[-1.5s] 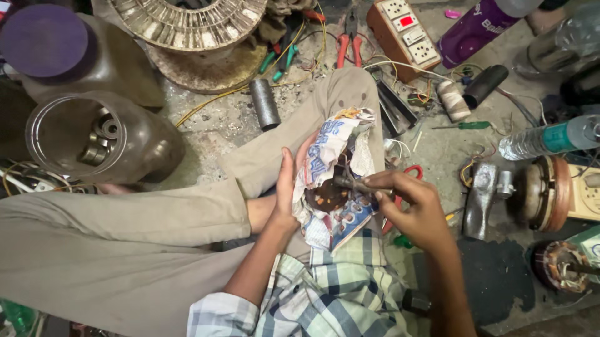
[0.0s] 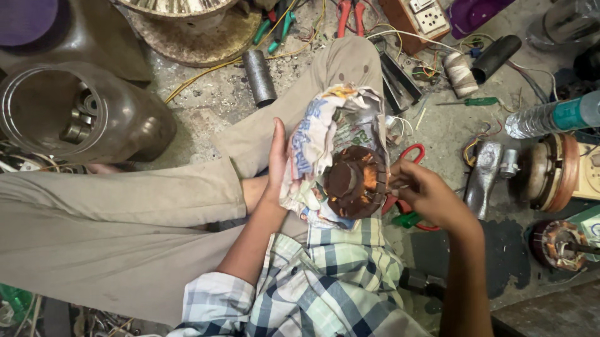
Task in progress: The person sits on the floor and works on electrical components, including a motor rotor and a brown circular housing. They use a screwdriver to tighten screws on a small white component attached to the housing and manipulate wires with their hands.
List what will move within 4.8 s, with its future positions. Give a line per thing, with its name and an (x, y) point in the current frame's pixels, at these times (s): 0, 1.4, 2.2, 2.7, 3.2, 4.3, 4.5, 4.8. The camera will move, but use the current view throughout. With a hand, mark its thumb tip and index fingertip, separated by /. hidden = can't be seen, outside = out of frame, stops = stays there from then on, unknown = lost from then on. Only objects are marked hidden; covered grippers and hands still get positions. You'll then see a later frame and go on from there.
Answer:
copper-wound motor rotor with shaft: (355, 182) (320, 167) (486, 69) (436, 71) (468, 86) (436, 112) stops
crumpled newspaper sheet: (330, 150) (312, 131) (380, 21) (300, 43) (323, 35) stops
narrow silver metal pipe: (259, 78) (259, 78) (259, 78) (259, 78) (225, 74) (309, 116) (333, 128) (333, 128)
left hand: (277, 116)/(326, 114) (279, 135)/(316, 124) (322, 47)/(315, 36) (280, 81)/(225, 46) (238, 86)/(207, 83) (311, 135)/(331, 137) (335, 134)/(329, 116) outside
right hand: (395, 196)/(386, 178) (328, 148)/(332, 145) (527, 64)/(513, 66) (513, 40)/(495, 58) (555, 68)/(528, 77) (465, 88)/(463, 97) (464, 87)/(464, 100) (476, 86)/(471, 100)

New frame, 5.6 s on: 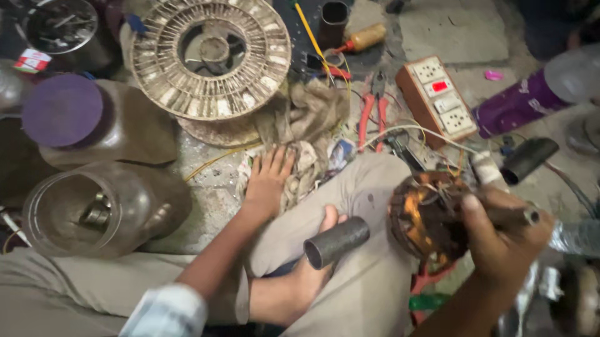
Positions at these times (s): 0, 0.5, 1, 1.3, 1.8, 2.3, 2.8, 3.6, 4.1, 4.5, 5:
copper-wound motor rotor with shaft: (431, 217) (436, 223) (428, 200) (389, 179) (376, 177) (379, 182) (384, 169) (357, 177) (330, 196) (332, 202) (344, 199)
narrow silver metal pipe: (337, 242) (337, 245) (292, 167) (296, 170) (289, 167) (304, 178) (256, 137) (251, 147) stops
dirty beige rag: (298, 140) (285, 136) stops
left hand: (282, 185)/(292, 150) (336, 266)/(333, 223) (305, 178)/(285, 150) (310, 182)/(290, 153) (279, 179)/(270, 157) (310, 193)/(295, 169) (243, 138)/(221, 133) (304, 254)/(292, 216) (290, 180)/(318, 158) (293, 180)/(322, 163) (305, 181)/(334, 165)
right hand: (472, 200)/(470, 207) (488, 208)/(483, 212) (496, 172)/(486, 184) (411, 152)/(393, 149) (399, 153)/(381, 149) (403, 156)/(381, 150) (378, 158)/(356, 154) (400, 160)/(376, 153) (357, 171)/(347, 182) (482, 223)/(440, 180) (472, 155)/(453, 145)

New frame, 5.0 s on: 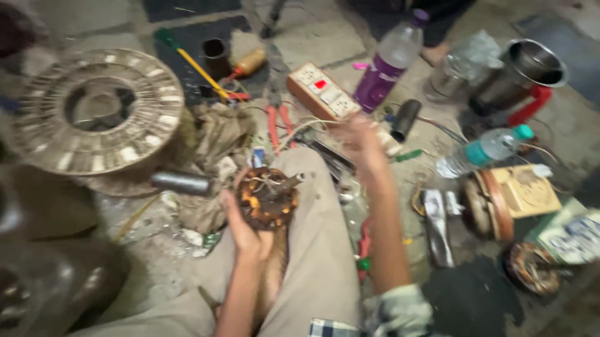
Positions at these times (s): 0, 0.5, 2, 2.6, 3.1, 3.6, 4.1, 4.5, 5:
copper-wound motor rotor with shaft: (268, 198) (268, 199) (290, 219) (326, 263) (340, 205) (347, 200) (337, 204) (330, 203) (324, 209)
wide dark metal pipe: (216, 58) (216, 58) (216, 58) (172, 139) (202, 78) (314, 225) (325, 218) (314, 211) (303, 235)
left hand: (225, 194)/(249, 171) (232, 197)/(249, 181) (223, 212)/(256, 213) (195, 147)/(149, 126) (165, 71)/(194, 65) (329, 248)/(310, 198) (336, 240)/(312, 190) (329, 230)/(309, 185) (291, 213)/(289, 204)
right hand: (360, 125)/(347, 122) (416, 176)/(415, 173) (290, 222)/(278, 206) (323, 192)/(306, 181) (340, 181)/(322, 170) (345, 190)/(322, 176) (321, 192)/(307, 181) (323, 186)/(307, 176) (318, 204)/(309, 198)

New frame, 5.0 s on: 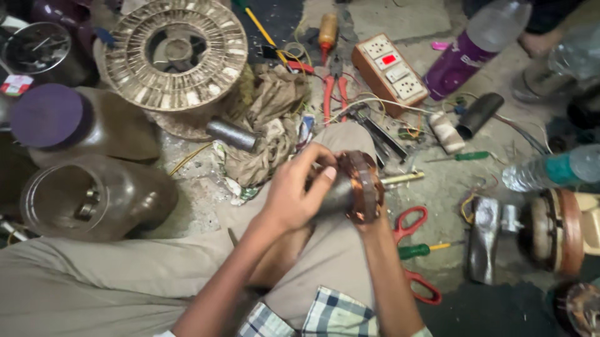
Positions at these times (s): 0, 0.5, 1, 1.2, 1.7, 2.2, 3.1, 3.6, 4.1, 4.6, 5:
copper-wound motor rotor with shaft: (362, 187) (354, 220) (348, 227) (337, 222) (324, 216) (317, 218) (370, 203) (471, 177) (461, 181) stops
wide dark metal pipe: (336, 194) (321, 223) hidden hidden hidden hidden hidden hidden hidden (435, 189) (435, 189)
left hand: (329, 172)/(329, 163) (322, 182)/(320, 192) (315, 194)/(322, 180) (303, 202)/(310, 180) (294, 202)/(302, 197) (330, 247)/(315, 204) (360, 226)/(348, 181) (469, 197)/(460, 177) (424, 199)/(424, 163) (262, 208)/(264, 197) (242, 203)/(254, 199)
right hand: (358, 181)/(349, 174) (370, 197)/(358, 191) (363, 201)/(356, 197) (350, 195)/(343, 194) (337, 192)/(335, 193) (333, 192)/(331, 192) (416, 199)/(389, 177) (482, 167)/(498, 156) (496, 180)/(545, 173) outside outside

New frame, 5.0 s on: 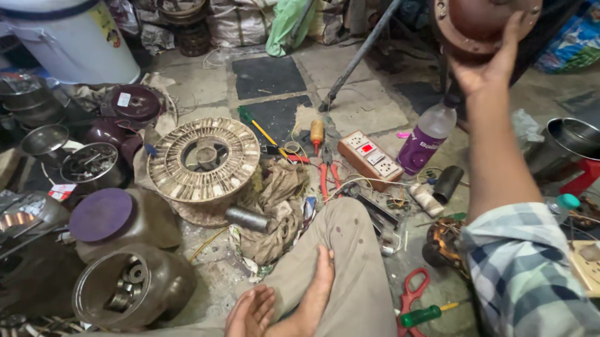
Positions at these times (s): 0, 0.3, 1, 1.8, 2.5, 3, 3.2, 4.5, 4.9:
brown circular motor housing: (486, 17) (484, 19) (311, 315) (298, 321) (292, 325) (302, 308) (299, 314) (291, 315) (291, 322)
yellow screwdriver: hidden hidden (428, 28) (428, 28) (400, 43) (343, 191) (336, 279) (361, 277) (387, 287)
left hand: (250, 292)/(261, 286) (251, 293)/(261, 287) (279, 284)/(292, 278) (297, 318)/(291, 287) (293, 315)/(283, 289) (309, 310)/(276, 281) (304, 304)/(262, 281) (273, 314)/(266, 300) (277, 311)/(278, 300)
right hand: (528, 9)/(492, 8) (524, 30)/(498, 9) (482, 145)/(448, 125) (529, 12)/(504, 6) outside (366, 201)/(368, 187) (343, 270)/(339, 260) (372, 268)/(370, 257) (388, 280)/(393, 270)

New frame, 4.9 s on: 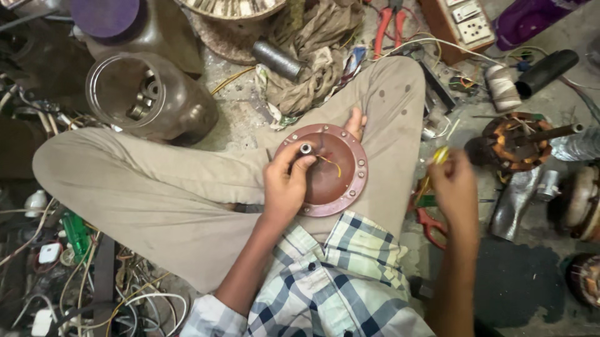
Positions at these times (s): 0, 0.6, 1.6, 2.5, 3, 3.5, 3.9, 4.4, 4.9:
brown circular motor housing: (322, 169) (327, 213) (318, 210) (321, 215) stops
yellow screwdriver: (432, 170) (461, 178) hidden (480, 206) (480, 206) (480, 206) (480, 206) (480, 206) hidden
small white capacitor with wires: hidden hidden (439, 137) (316, 196) (308, 193) (302, 188) stops
left hand: (311, 155)/(314, 144) (312, 185)/(302, 177) (277, 161)/(295, 163) (277, 167)/(281, 172) (272, 163)/(274, 167) (319, 203)/(300, 171) (317, 194)/(306, 167) (316, 186)/(308, 164) (321, 193)/(306, 167)
right hand: (432, 164)/(442, 157) (456, 184)/(466, 186) (463, 141)/(470, 121) (335, 191)/(332, 164) (328, 191)/(327, 166) (324, 187)/(327, 170) (325, 183)/(328, 170) (323, 181)/(329, 171) (474, 144)/(477, 144)

